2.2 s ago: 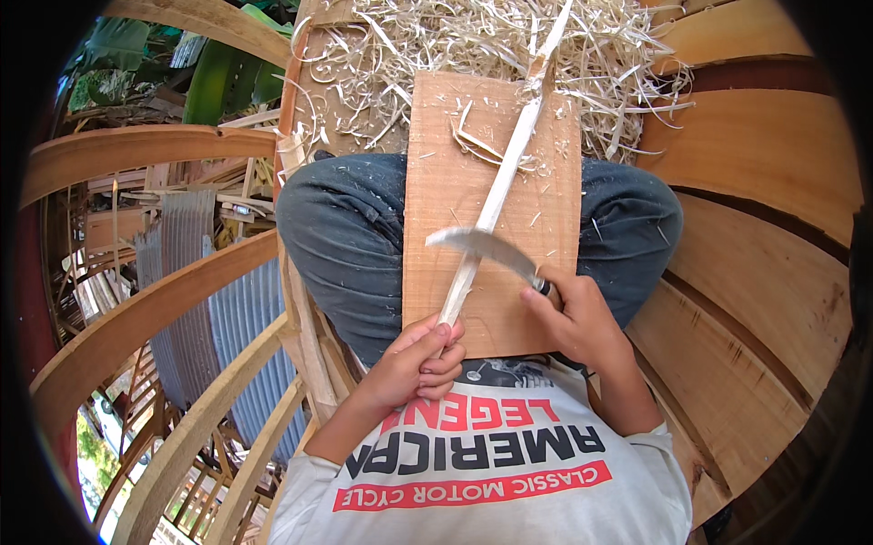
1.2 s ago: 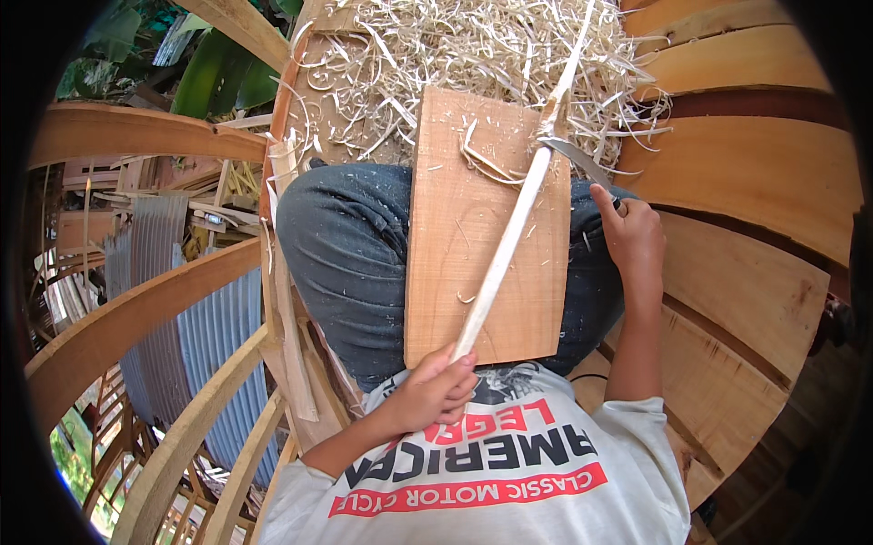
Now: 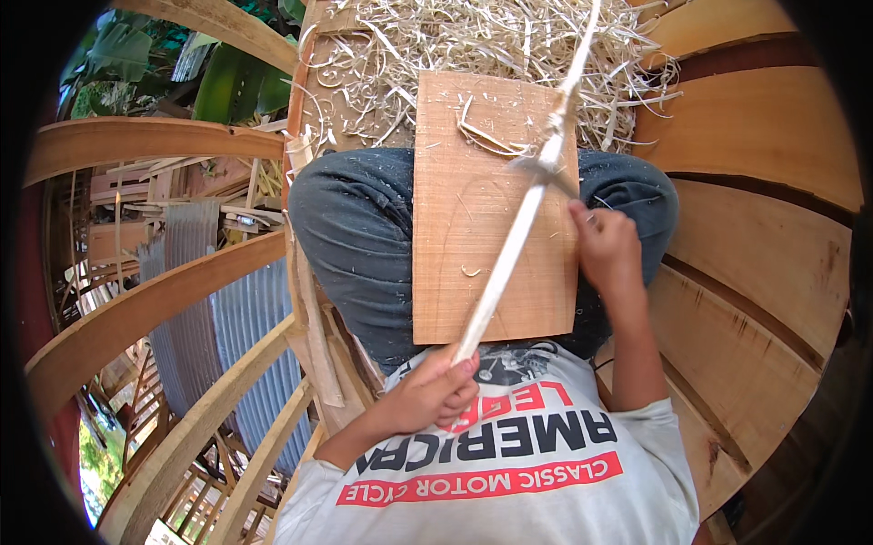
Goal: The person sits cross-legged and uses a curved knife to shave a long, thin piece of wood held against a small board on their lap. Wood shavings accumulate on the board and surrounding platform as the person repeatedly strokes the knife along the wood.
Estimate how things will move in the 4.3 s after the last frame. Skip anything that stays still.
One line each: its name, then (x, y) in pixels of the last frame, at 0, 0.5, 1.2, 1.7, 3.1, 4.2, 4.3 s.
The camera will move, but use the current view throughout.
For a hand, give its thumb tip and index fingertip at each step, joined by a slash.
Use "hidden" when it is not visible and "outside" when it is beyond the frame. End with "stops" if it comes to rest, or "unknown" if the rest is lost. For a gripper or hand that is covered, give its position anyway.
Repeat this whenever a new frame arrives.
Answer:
curved knife: (557, 180) (571, 183) (478, 261) (573, 68) (454, 254) (502, 219) (501, 217)
long thin carved wooden stick: (543, 169) (494, 113) (524, 52) (520, 91) (463, 65) (444, 128) (443, 129)
left hand: (475, 357)/(468, 376) (395, 342)/(406, 373) (433, 341)/(422, 345) (442, 347)/(432, 340) (399, 326)/(402, 325) (418, 342)/(410, 336) (417, 340)/(409, 335)
right hand: (565, 206)/(590, 243) (573, 213)/(581, 243) (491, 285)/(541, 268) (577, 91)/(624, 130) (481, 260)/(532, 226) (504, 234)/(566, 216) (503, 234)/(562, 218)

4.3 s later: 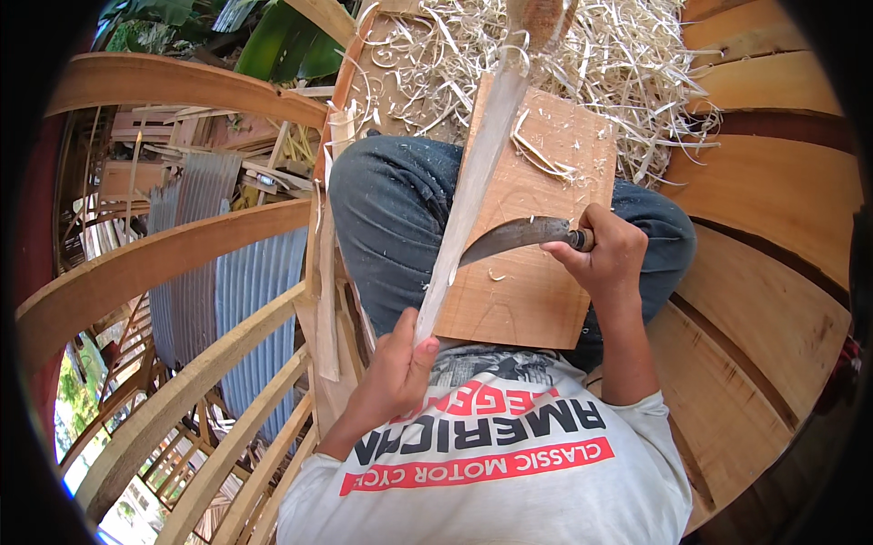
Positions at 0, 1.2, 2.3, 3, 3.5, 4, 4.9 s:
curved knife: (532, 230) (582, 173) (499, 167) (516, 173) (522, 255) (601, 171) (609, 120)
long thin carved wooden stick: (492, 136) (524, 156) (487, 148) (510, 135) (533, 128) (574, 122) (581, 79)
left hand: (435, 335)/(426, 328) (451, 349)/(450, 340) (416, 302)/(421, 317) (405, 309)/(416, 311) (401, 319)/(414, 315) (435, 328)/(431, 332) (445, 311)/(439, 311)
right hand: (531, 247)/(588, 241) (586, 210)/(615, 237) (508, 180)/(567, 186) (547, 221)/(554, 238) (578, 269)/(568, 268) (615, 252)/(601, 251) (617, 197)/(616, 198)

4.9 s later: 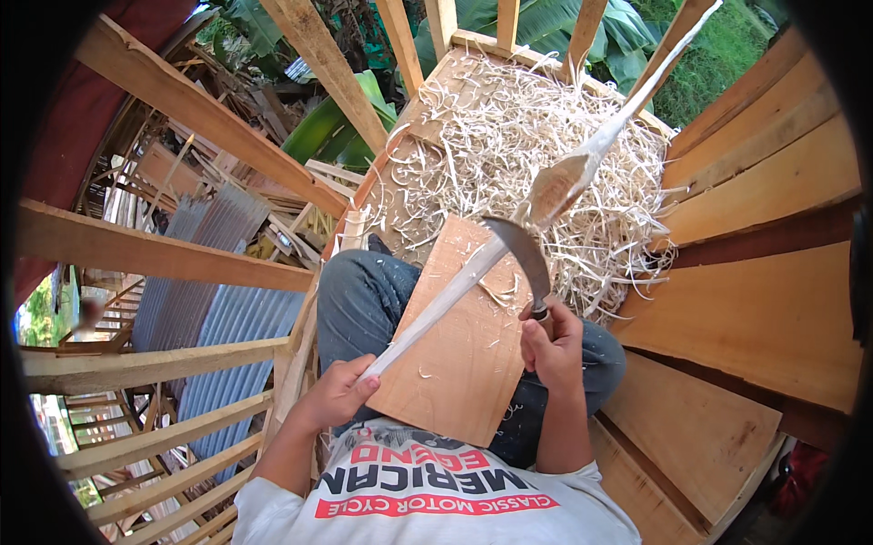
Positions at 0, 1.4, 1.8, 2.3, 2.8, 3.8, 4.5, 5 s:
curved knife: (531, 259) (438, 322) (484, 306) (581, 293) (458, 324) (453, 327) (611, 235) (458, 317)
long thin carved wooden stick: (522, 225) (497, 235) (504, 244) (452, 190) (516, 206) (491, 217) (504, 229) (484, 227)
left hand: (380, 379)/(378, 380) (362, 361)/(368, 348) (372, 387)/(377, 370) (369, 375)/(369, 367) (392, 376)/(388, 367) (383, 386)/(378, 380) (381, 404)/(381, 401) (383, 393)/(386, 393)
right hand: (525, 319)/(528, 321) (430, 338)/(480, 354) (479, 324)/(535, 343) (578, 316)/(580, 337) (458, 340)/(503, 344) (446, 342)/(500, 345) (596, 259)/(605, 293) (454, 330)/(512, 334)

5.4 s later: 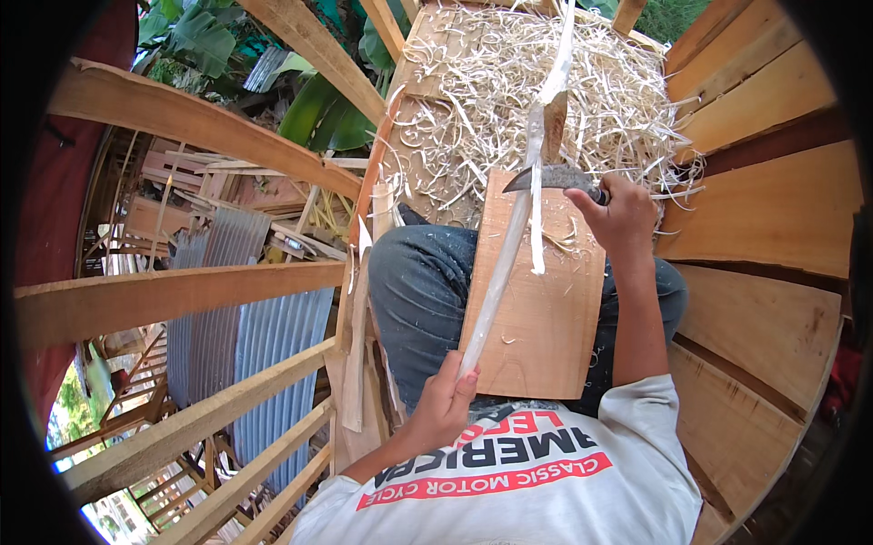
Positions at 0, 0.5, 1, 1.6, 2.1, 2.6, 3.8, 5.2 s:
curved knife: (561, 177) (565, 193) (555, 234) (544, 261) (547, 260) (488, 317) (551, 246) (554, 243)
long thin carved wooden stick: (531, 161) (551, 163) (552, 183) (547, 216) (539, 212) (542, 212) (535, 206) (544, 205)
left hand: (474, 371)/(475, 372) (471, 367)/(474, 374) (448, 360)/(454, 370) (438, 356)/(438, 369) (437, 352)/(437, 366) (437, 351)/(438, 366) (439, 349)/(441, 363) (445, 349)/(445, 361)
right hand: (562, 193)/(609, 207) (558, 222)/(595, 232) (560, 292)/(554, 286) (554, 313)/(553, 322) (556, 310)/(562, 301) (535, 329)/(537, 329) (557, 301)/(553, 309) (564, 291)/(558, 296)

